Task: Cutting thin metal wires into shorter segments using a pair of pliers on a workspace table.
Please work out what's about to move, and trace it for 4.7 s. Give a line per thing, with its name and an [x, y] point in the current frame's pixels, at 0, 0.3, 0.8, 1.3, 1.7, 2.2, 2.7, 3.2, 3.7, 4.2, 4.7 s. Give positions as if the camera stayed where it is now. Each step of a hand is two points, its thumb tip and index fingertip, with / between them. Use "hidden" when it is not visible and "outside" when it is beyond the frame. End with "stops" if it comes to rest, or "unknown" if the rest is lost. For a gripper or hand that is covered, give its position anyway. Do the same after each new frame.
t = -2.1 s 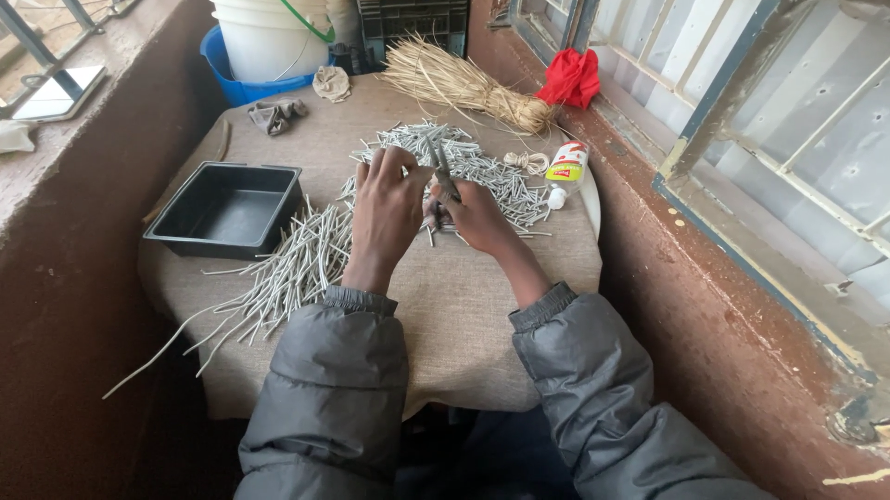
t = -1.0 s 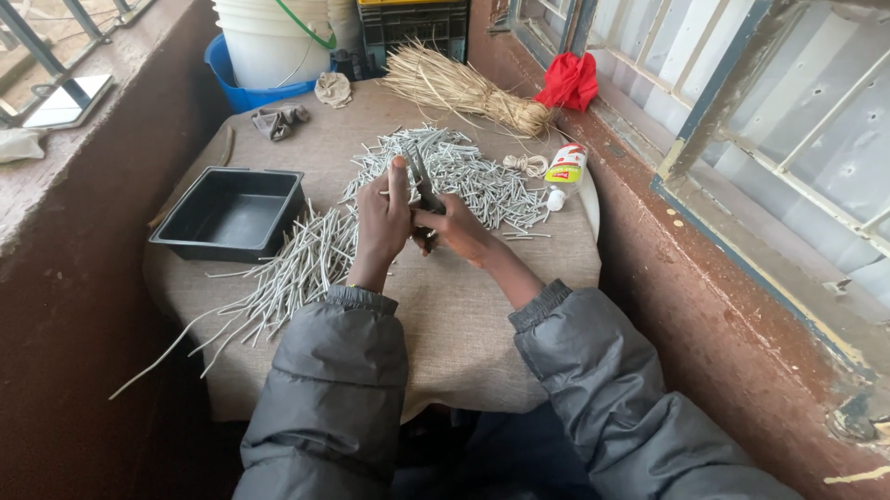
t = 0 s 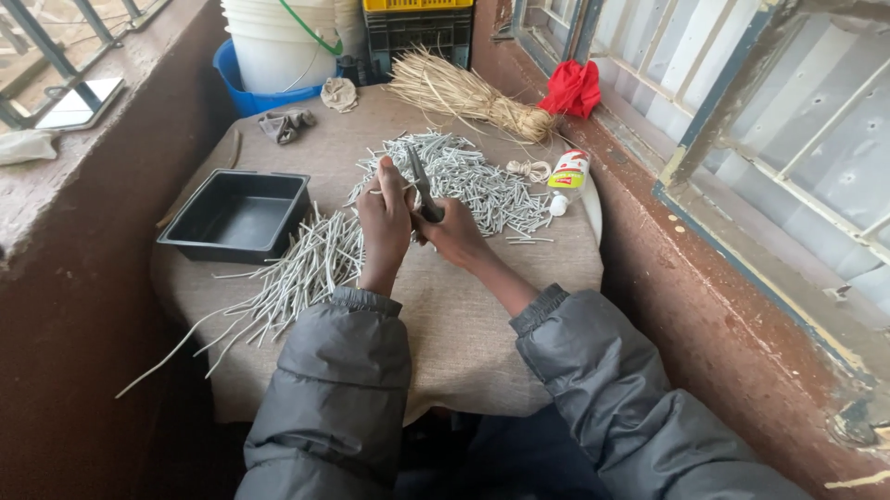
dark-handled pliers: [423, 192] [427, 192] [420, 190] [419, 194] [415, 191] [410, 189] [410, 190] [412, 189] [407, 197] [406, 198] [375, 219]
short grey wire piece: [389, 190] [395, 192] [382, 188] [380, 191] [379, 190] [369, 188] [368, 188] [372, 187] [367, 185] [365, 184] hidden
left hand: [377, 163]/[407, 204] [388, 164]/[415, 205] [372, 160]/[413, 199] [369, 164]/[405, 198] [378, 162]/[408, 207] [361, 158]/[385, 203] [358, 157]/[374, 197] [365, 158]/[386, 200] [342, 163]/[359, 206] [343, 162]/[359, 201] [314, 201]/[302, 219]
right hand: [405, 218]/[418, 236] [409, 209]/[425, 241] [399, 218]/[416, 227] [406, 204]/[427, 230] [409, 208]/[418, 234] [408, 206]/[415, 169] [415, 207]/[410, 176] [434, 215]/[420, 168] [424, 215]/[404, 184] [416, 212]/[400, 188] [375, 228]/[356, 215]

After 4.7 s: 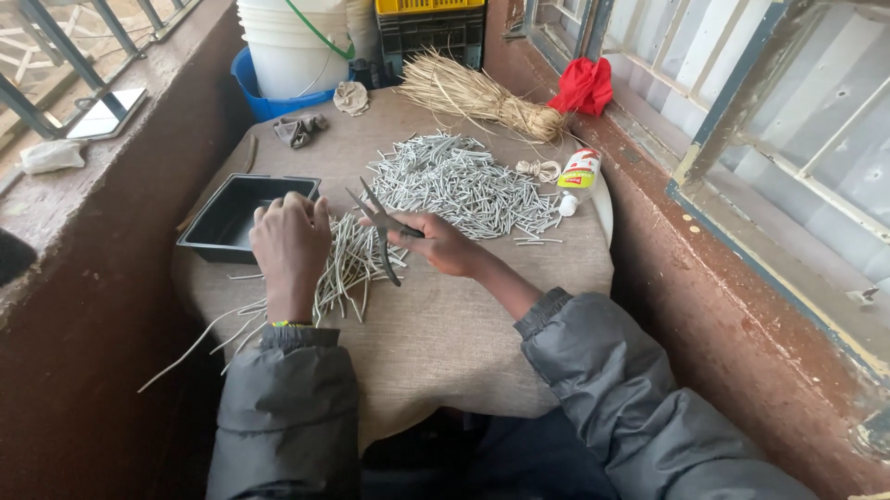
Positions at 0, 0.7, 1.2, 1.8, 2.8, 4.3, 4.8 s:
dark-handled pliers: [382, 222] [526, 153] [479, 177] [437, 235] [465, 216] [449, 218] [449, 218]
long bent grey wire: hidden hidden hidden hidden [380, 122] [446, 153] [431, 159]
left hand: [324, 204]/[313, 222] [409, 185]/[417, 169] [421, 172]/[409, 169] [383, 160]/[383, 162] [363, 136]/[370, 138] [428, 158]/[440, 189] [424, 158]/[433, 182]
right hand: [382, 231]/[363, 218] [520, 158]/[506, 152] [481, 184]/[481, 172] [449, 238]/[422, 231] [464, 221]/[448, 206] [433, 154]/[428, 157] [434, 159]/[428, 158]

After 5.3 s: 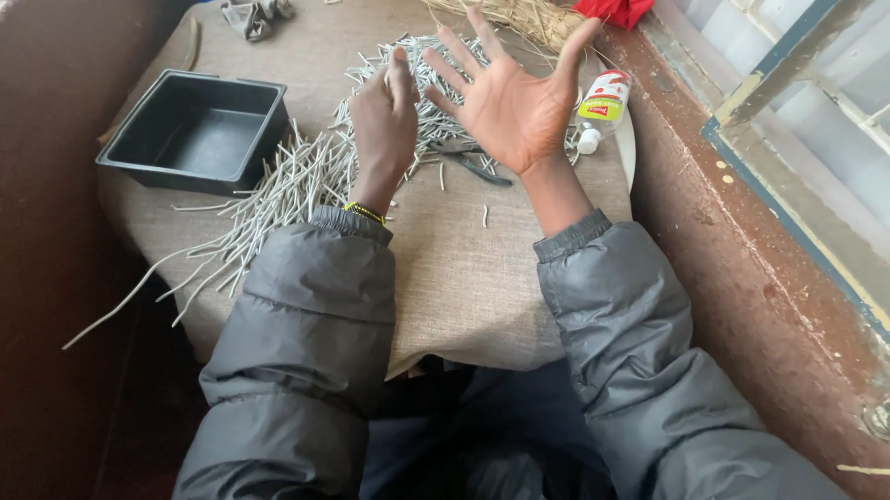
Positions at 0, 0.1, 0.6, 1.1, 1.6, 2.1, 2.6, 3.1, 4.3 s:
long bent grey wire: [414, 69] [410, 70] [451, 83] [425, 86] [416, 87] [426, 93] [422, 115] [405, 114] [386, 104]
left hand: [398, 57]/[417, 103] [390, 53]/[411, 101] [450, 95]/[445, 125] [392, 59]/[419, 107] [381, 53]/[413, 85] [398, 58]/[419, 110] [367, 48]/[394, 89] [365, 48]/[390, 82] [355, 33]/[370, 88]
right hand: [595, 34]/[466, 2] [602, 33]/outside [432, 80]/[465, 102] [440, 74]/[441, 95] [412, 89]/[414, 94] [420, 82]/[417, 89] [407, 101]/[412, 128] [413, 106]/[407, 138] [394, 128]/[392, 139]

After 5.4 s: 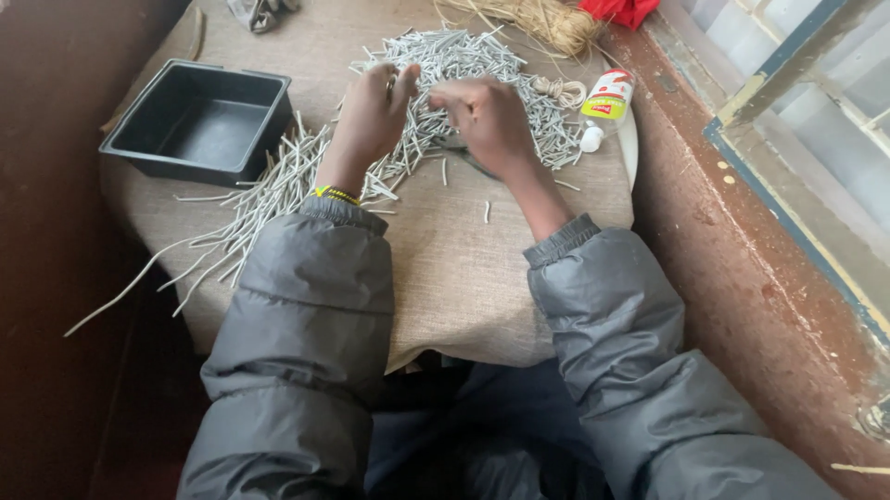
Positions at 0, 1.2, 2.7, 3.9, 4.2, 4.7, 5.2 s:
long bent grey wire: [414, 89] [478, 76] [453, 114] [467, 127] [469, 130] [478, 136] [473, 102]
left hand: [417, 67]/[416, 99] [473, 104]/[447, 120] [444, 95]/[429, 141] [467, 111]/[460, 164] [457, 96]/[436, 140] [470, 108]/[447, 151] [455, 97]/[439, 142]
right hand: [435, 91]/[428, 102] [501, 34]/[478, 35] [454, 65]/[438, 86] [446, 66]/[473, 115] [560, 34]/[534, 97] [521, 32]/[515, 82] [542, 12]/[537, 71]

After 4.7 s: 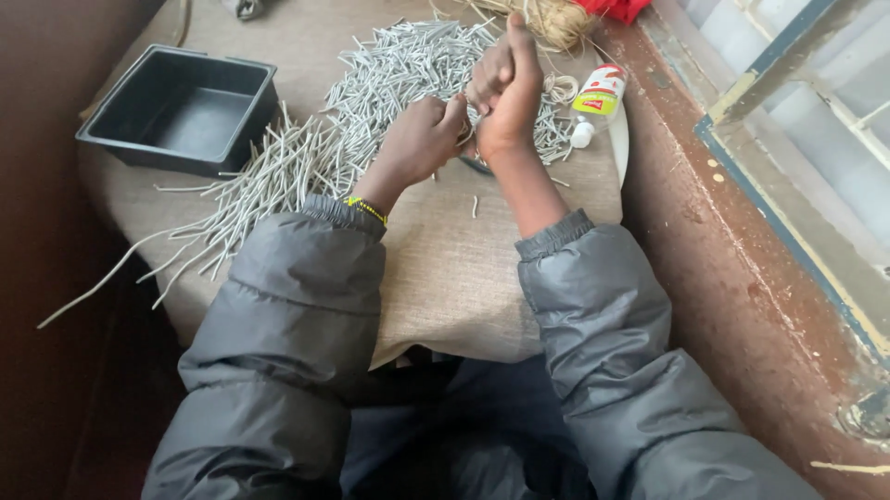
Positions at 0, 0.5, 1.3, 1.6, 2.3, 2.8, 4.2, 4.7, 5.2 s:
long bent grey wire: [470, 128] [465, 92] [465, 81] [454, 75] [469, 41] [471, 30] [485, 13] [496, 11] [521, 2]
left hand: [462, 99]/[438, 143] [447, 87]/[430, 133] [416, 74]/[395, 118] [400, 58]/[390, 109] [424, 59]/[425, 86] [339, 49]/[364, 71] [440, 88]/[432, 142] [421, 66]/[420, 124] [445, 67]/[433, 98]
right hand: [515, 21]/[508, 72] outside/[531, 62] [578, 20]/[553, 54] [546, 33]/[558, 54] [444, 50]/[439, 79] [447, 43]/[435, 66] [480, 28]/[462, 60] [491, 24]/[466, 23] [504, 13]/[488, 17]

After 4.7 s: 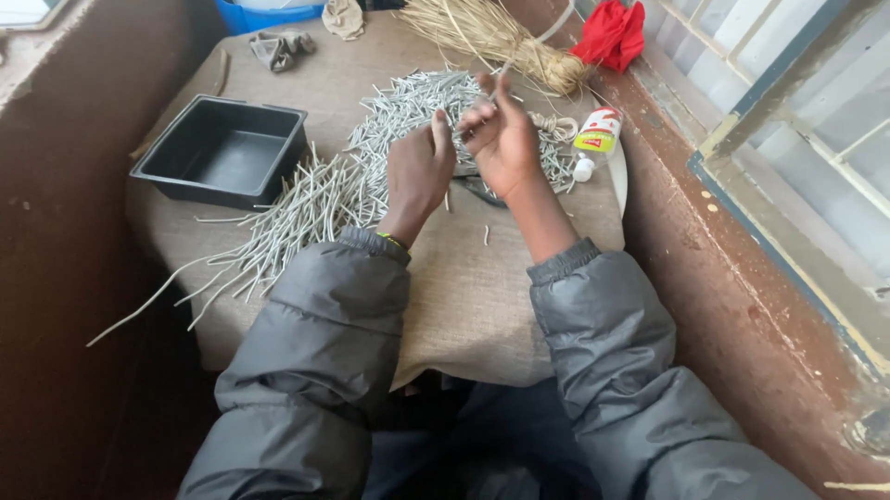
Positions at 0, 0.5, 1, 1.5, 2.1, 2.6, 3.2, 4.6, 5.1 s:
long bent grey wire: [506, 68] [528, 61] [485, 79] [511, 73] [545, 48] [496, 69] [546, 57] [472, 68] [535, 53]
left hand: [441, 114]/[438, 163] [462, 114]/[451, 141] [452, 119]/[435, 149] [403, 102]/[413, 140] [430, 111]/[433, 160] [455, 130]/[445, 176] [439, 123]/[455, 165] [445, 150]/[439, 179] [435, 150]/[430, 168]
right hand: [502, 78]/[480, 77] [514, 70]/[500, 73] [467, 95]/[451, 101] [501, 83]/[478, 80] [529, 70]/[526, 57] [489, 79]/[468, 101] [543, 65]/[517, 101] [471, 84]/[437, 87] [539, 63]/[516, 70]

